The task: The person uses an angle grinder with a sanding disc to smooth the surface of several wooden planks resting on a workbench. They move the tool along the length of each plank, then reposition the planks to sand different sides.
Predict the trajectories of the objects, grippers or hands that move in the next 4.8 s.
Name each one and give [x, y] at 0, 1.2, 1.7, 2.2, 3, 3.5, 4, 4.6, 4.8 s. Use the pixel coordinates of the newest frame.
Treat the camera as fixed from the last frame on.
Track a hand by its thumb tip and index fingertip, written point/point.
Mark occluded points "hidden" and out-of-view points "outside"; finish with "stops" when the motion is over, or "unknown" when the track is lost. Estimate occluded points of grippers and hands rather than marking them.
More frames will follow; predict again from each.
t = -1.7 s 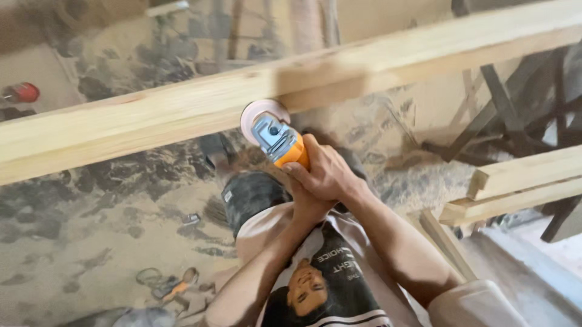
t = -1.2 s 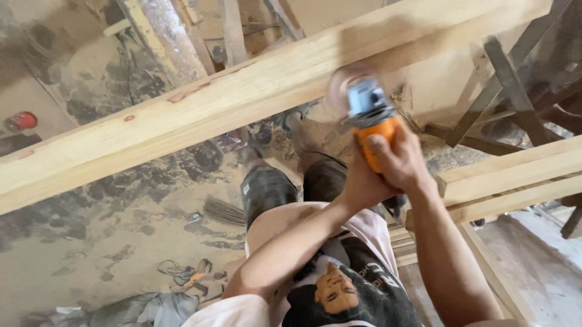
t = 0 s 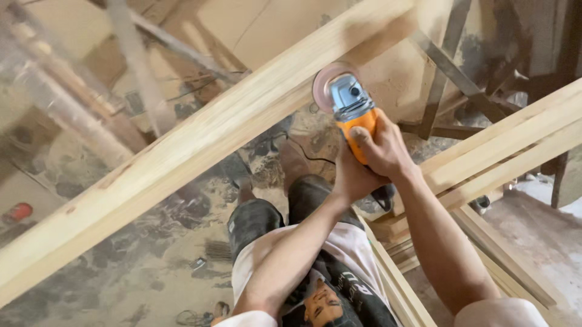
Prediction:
orange angle grinder: [356, 125] [329, 131] [427, 76] [378, 106] [355, 150] [286, 168] [325, 142] [449, 60] [447, 89]
left hand: [399, 171]/[363, 125] [373, 152]/[356, 138] [451, 132]/[422, 83] [417, 136]/[405, 119] [367, 203]/[355, 179] [330, 203]/[319, 191] [345, 193]/[337, 169] [445, 131]/[435, 104] [362, 144]/[357, 103]
right hand: [353, 128]/[360, 112] [337, 147]/[349, 129] [434, 75]/[426, 69] [386, 118]/[389, 99] [336, 173]/[345, 149] [282, 185]/[296, 159] [321, 167]/[335, 157] [423, 77]/[439, 58] [427, 91]/[441, 74]

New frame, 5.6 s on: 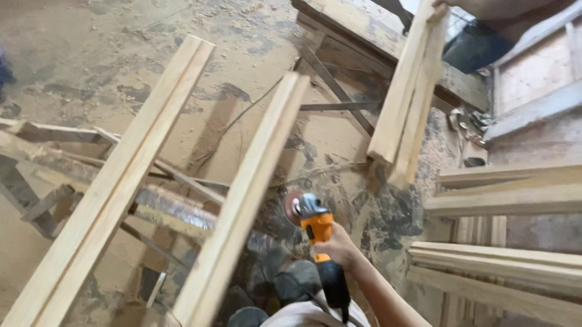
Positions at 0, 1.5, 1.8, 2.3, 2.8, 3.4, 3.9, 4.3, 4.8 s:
orange angle grinder: [319, 236] outside outside outside hidden hidden hidden hidden hidden
long wooden plank with reddish grain: [235, 218] outside stops
left hand: [182, 296]/[169, 275] outside outside outside unknown
right hand: [315, 248]/[310, 233] outside outside unknown

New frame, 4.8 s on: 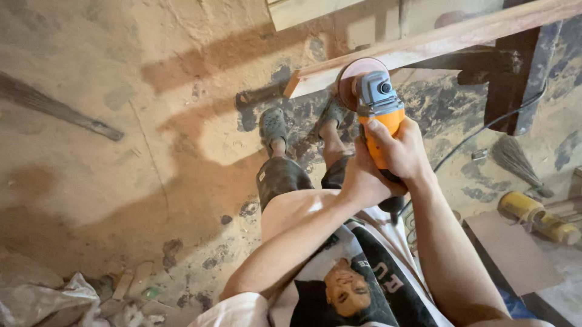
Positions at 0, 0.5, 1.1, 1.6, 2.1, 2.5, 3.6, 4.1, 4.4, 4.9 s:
orange angle grinder: [380, 123] [389, 116] [547, 74] [452, 88] [322, 106] [391, 94] [547, 40] [427, 48] [357, 62] [359, 70]
left hand: [403, 183]/[365, 135] [419, 177]/[381, 136] [553, 137]/[516, 84] [470, 151]/[430, 107] [381, 161]/[336, 122] [415, 160]/[375, 114] [547, 110]/[518, 67] [445, 118]/[410, 57] [397, 122]/[353, 74] [404, 137]/[381, 104]
right hand: [366, 120]/[366, 117] [383, 120]/[388, 115] [552, 63]/[533, 63] [450, 84]/[439, 87] [311, 115]/[324, 103] [384, 88]/[378, 93] [553, 22]/[531, 33] [423, 40]/[415, 44] [348, 60]/[352, 56] [355, 79]/[371, 74]

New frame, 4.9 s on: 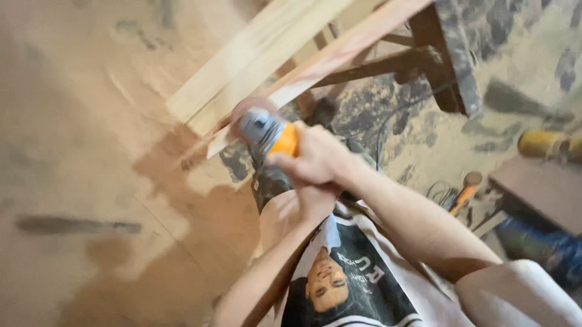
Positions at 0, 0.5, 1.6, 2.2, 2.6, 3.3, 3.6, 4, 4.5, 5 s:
orange angle grinder: [280, 141] [439, 34] [457, 20] [331, 96] [431, 44] outside outside outside outside outside
left hand: [346, 177]/[318, 152] [484, 94]/[457, 65] [494, 76]/[446, 40] [389, 129]/[363, 104] [470, 100]/[449, 71] outside outside [574, 3]/outside outside outside
right hand: [272, 161]/[291, 142] [440, 38]/[441, 35] [456, 13]/[451, 13] [333, 105]/[349, 90] [435, 47]/[437, 40] outside outside outside outside outside

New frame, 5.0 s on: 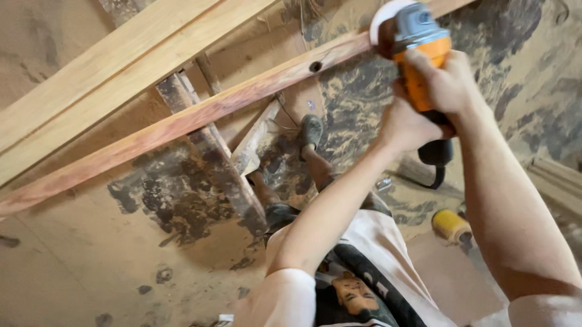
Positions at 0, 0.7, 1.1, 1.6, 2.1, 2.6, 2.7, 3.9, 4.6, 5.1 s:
orange angle grinder: [422, 64] [296, 112] [341, 112] [484, 51] outside [487, 12] [474, 17] [418, 65] outside outside
left hand: [460, 129]/[421, 81] [346, 161]/[325, 130] [389, 162]/[372, 138] [520, 114]/[499, 95] outside/[572, 54] [520, 80]/[492, 58] [511, 85]/[484, 64] [476, 131]/[455, 111] outside outside
right hand: [411, 56]/[411, 63] [283, 122]/[301, 105] [334, 136]/[356, 105] [474, 70]/[497, 39] [565, 10]/outside [462, 38]/[476, 14] [451, 44]/[465, 19] [419, 94]/[438, 61] outside outside

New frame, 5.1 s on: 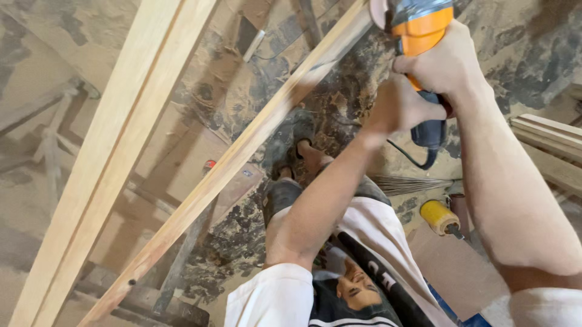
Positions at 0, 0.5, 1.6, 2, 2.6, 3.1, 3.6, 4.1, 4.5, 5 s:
orange angle grinder: [421, 33] [295, 129] [416, 45] outside [387, 39] [293, 136] [399, 47] outside outside [403, 31]
left hand: [449, 107]/[431, 90] [344, 183]/[332, 158] [469, 107]/[437, 82] [554, 15]/[523, 0] [445, 96]/[417, 71] [363, 166]/[333, 141] [480, 95]/[437, 58] outside outside [458, 78]/[430, 51]
right hand: [396, 62]/[409, 40] [289, 156]/[304, 120] [402, 75]/[418, 33] outside [374, 75]/[386, 30] [289, 148]/[306, 130] [399, 57]/[406, 40] outside outside [410, 40]/[425, 26]

